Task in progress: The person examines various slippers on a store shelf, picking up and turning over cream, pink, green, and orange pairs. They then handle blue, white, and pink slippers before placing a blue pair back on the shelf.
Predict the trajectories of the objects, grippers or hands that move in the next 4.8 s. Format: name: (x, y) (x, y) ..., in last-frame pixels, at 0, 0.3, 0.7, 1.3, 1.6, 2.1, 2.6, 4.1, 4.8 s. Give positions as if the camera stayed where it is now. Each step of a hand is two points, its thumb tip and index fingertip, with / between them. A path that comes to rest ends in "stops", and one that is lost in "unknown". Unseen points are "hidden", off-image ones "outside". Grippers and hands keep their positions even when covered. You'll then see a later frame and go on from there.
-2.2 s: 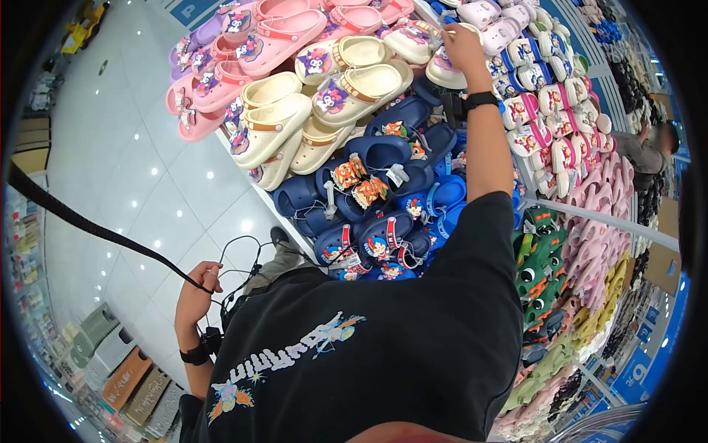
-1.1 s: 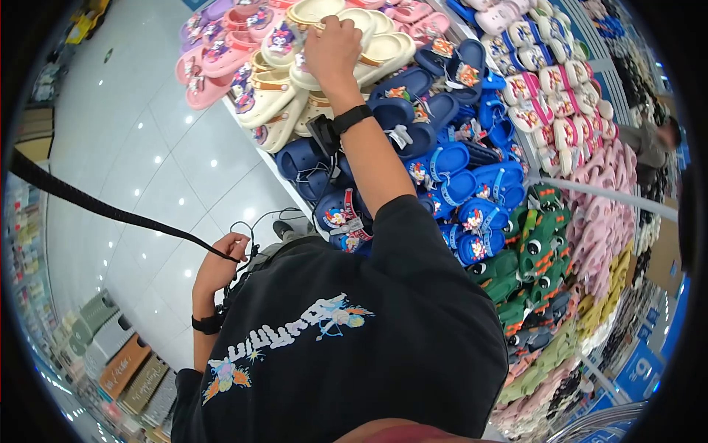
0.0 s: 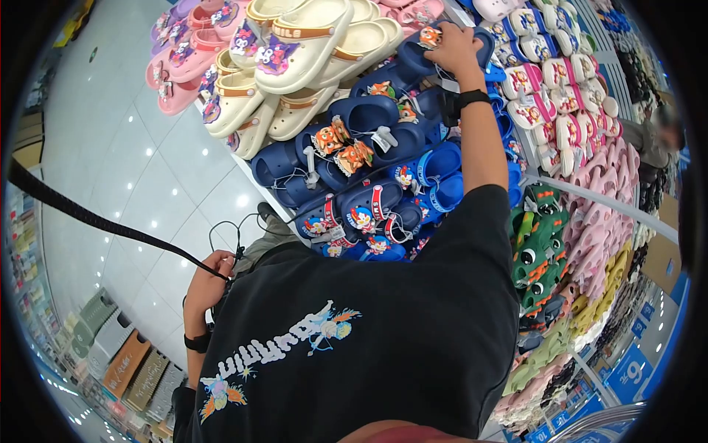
pair of navy fox slides: (442, 51) (433, 60) (430, 62) (430, 58) (430, 59) (458, 47) (441, 72) (445, 70) (419, 90)
left hand: (230, 259)/(233, 259) (239, 254)/(242, 253) (241, 252)/(243, 253) (241, 253)/(243, 254) (242, 252)/(244, 253) (237, 252)/(239, 254) (239, 248)/(241, 251) stops
right hand: (430, 53)/(438, 27) (415, 76)/(423, 41) (429, 79)/(438, 42) (442, 65)/(437, 44) (444, 70)/(440, 66) (456, 42)/(469, 45) (448, 63)/(454, 58) (463, 67)/(466, 63) (432, 83)/(435, 79)

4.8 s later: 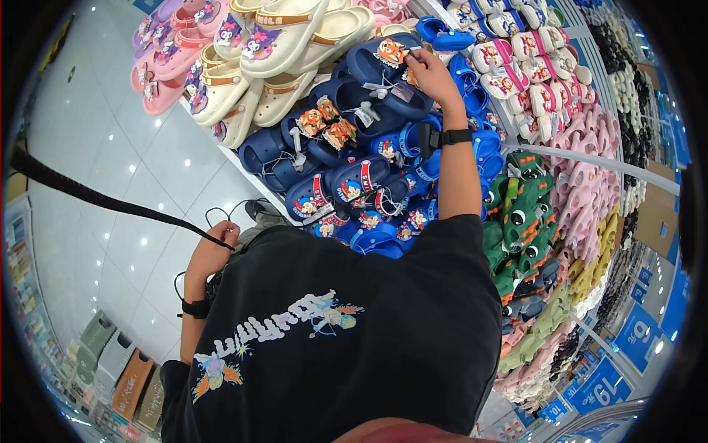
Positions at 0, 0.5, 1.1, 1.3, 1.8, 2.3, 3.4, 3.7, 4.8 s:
pair of navy fox slides: (394, 70) (408, 55) (411, 51) (413, 52) (421, 55) stops
pair of blue Ultraman clogs: (445, 35) (445, 35) (445, 35) (445, 35) hidden hidden (525, 57) (541, 112) hidden
left hand: (237, 230)/(237, 234) (236, 231)/(237, 234) (238, 226)/(238, 231) (239, 226)/(239, 230) (239, 229)/(238, 235) (240, 237)/(240, 242) (247, 236)/(247, 239) (240, 219)/(238, 214) (106, 235)/(138, 188)
right hand: (406, 59)/(408, 56) (415, 41)/(420, 44) (425, 41)/(430, 40) (424, 45)/(433, 44) (446, 22)/(460, 21) (448, 26)/(453, 26) (528, 61)/(535, 72) (537, 111)/(545, 114) (171, 261)/(150, 245)

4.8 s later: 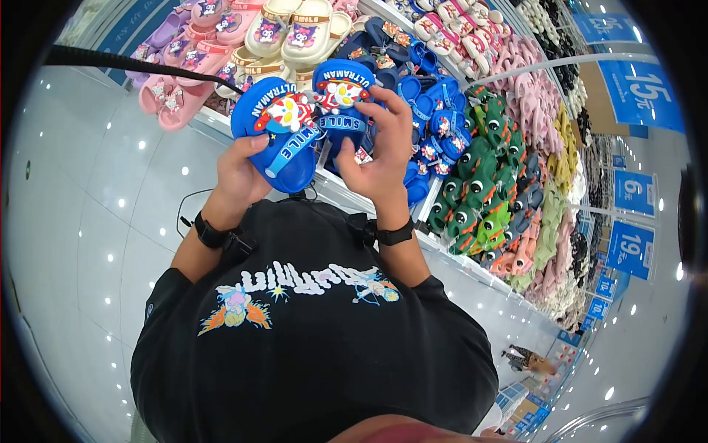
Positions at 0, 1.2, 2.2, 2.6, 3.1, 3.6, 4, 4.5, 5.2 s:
pair of blue Ultraman clogs: (304, 116) (374, 110) (442, 73) (429, 79) (423, 83) (414, 73) (428, 73) (426, 73) (418, 73)
left hand: (263, 140)/(289, 102) (329, 111)/(342, 96) (311, 138)/(316, 138) (319, 138)/(329, 141) (331, 130)/(337, 136) (328, 137)/(336, 142) unknown
right hand: (350, 140)/(360, 106) (368, 128)/(407, 90) (451, 72)/(460, 53) (438, 83)/(430, 61) (417, 74)/(423, 70) (409, 78)/(412, 77) (432, 66)/(434, 68) (426, 66)/(425, 67) (417, 66)/(418, 61)

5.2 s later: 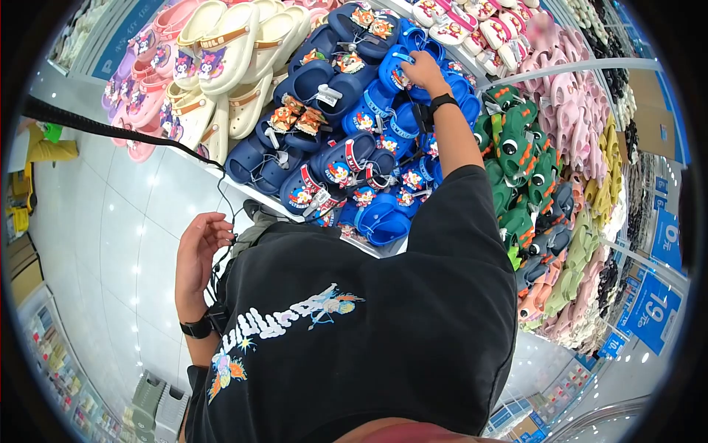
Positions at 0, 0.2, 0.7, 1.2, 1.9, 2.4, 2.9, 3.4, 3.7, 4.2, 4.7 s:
pair of blue Ultraman clogs: (403, 73) (407, 74) (407, 74) (406, 75) (408, 76) (417, 66) (409, 63) (409, 67) (413, 72) (412, 64) (418, 81)
left hand: (201, 218)/(223, 217) (200, 219)/(223, 218) (211, 215)/(232, 215) (218, 213)/(239, 213) (217, 212)/(236, 213) (224, 209)/(242, 211) (229, 204)/(249, 208) stops
right hand: (402, 64)/(407, 56) (413, 67)/(423, 61) (412, 71)/(421, 62) (414, 75)/(417, 67) (410, 72)/(421, 65) (412, 59)/(429, 55) (408, 53)/(422, 59) (406, 54)/(419, 59) (407, 63)/(414, 56) (401, 44)/(409, 55) (410, 73)/(421, 69)

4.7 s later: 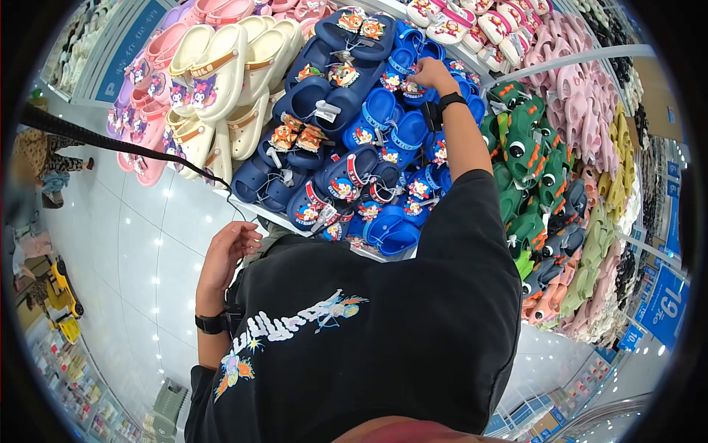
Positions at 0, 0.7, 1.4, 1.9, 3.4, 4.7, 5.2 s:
left hand: (235, 225)/(254, 228) (235, 227)/(253, 230) (237, 229)/(255, 231) (232, 232)/(250, 234) (87, 329)/(100, 309) (176, 82)/(177, 66) (171, 82)/(170, 62)
right hand: (408, 79)/(420, 73) (403, 75)/(411, 74) (411, 79)/(416, 77) (421, 83)/(427, 80) (235, 220)/(245, 209) (190, 115)/(222, 69) (185, 119)/(205, 94)

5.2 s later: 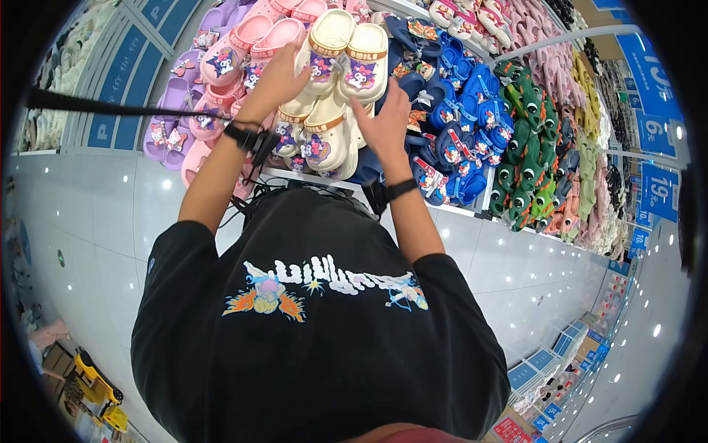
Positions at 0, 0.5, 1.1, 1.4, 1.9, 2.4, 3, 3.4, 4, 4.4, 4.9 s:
pair of cream cartoon clogs: (312, 131) (312, 131) (326, 124) (320, 125) (315, 121) stops
pair of pink Hello Kitty slides: (210, 169) (210, 169) (210, 169) (210, 169) (210, 169) (225, 169) (233, 165) (234, 164) (238, 158) (245, 158) (238, 160)
pair of pink cartoon clogs: (225, 114) (225, 114) (225, 114) (225, 114) (225, 114) (231, 121) (239, 115) stops
left hand: (311, 67)/(301, 47) (298, 122)/(300, 113) (319, 113)/(320, 101) (308, 118)/(309, 95) (174, 155)/(176, 150) (196, 167)/(205, 169) (200, 168)/(213, 168) (239, 186)/(245, 189) (225, 185)/(225, 186) (224, 170)/(231, 169) (208, 141)/(190, 138)
right hand: (357, 101)/(393, 79) (331, 130)/(340, 121) (351, 124)/(360, 114) (347, 125)/(355, 109) (319, 133)/(329, 110) (240, 137)/(250, 100) (260, 126)/(259, 101) (261, 124)/(261, 99) (262, 122)/(264, 94) (265, 115)/(263, 94) (268, 113)/(263, 92)

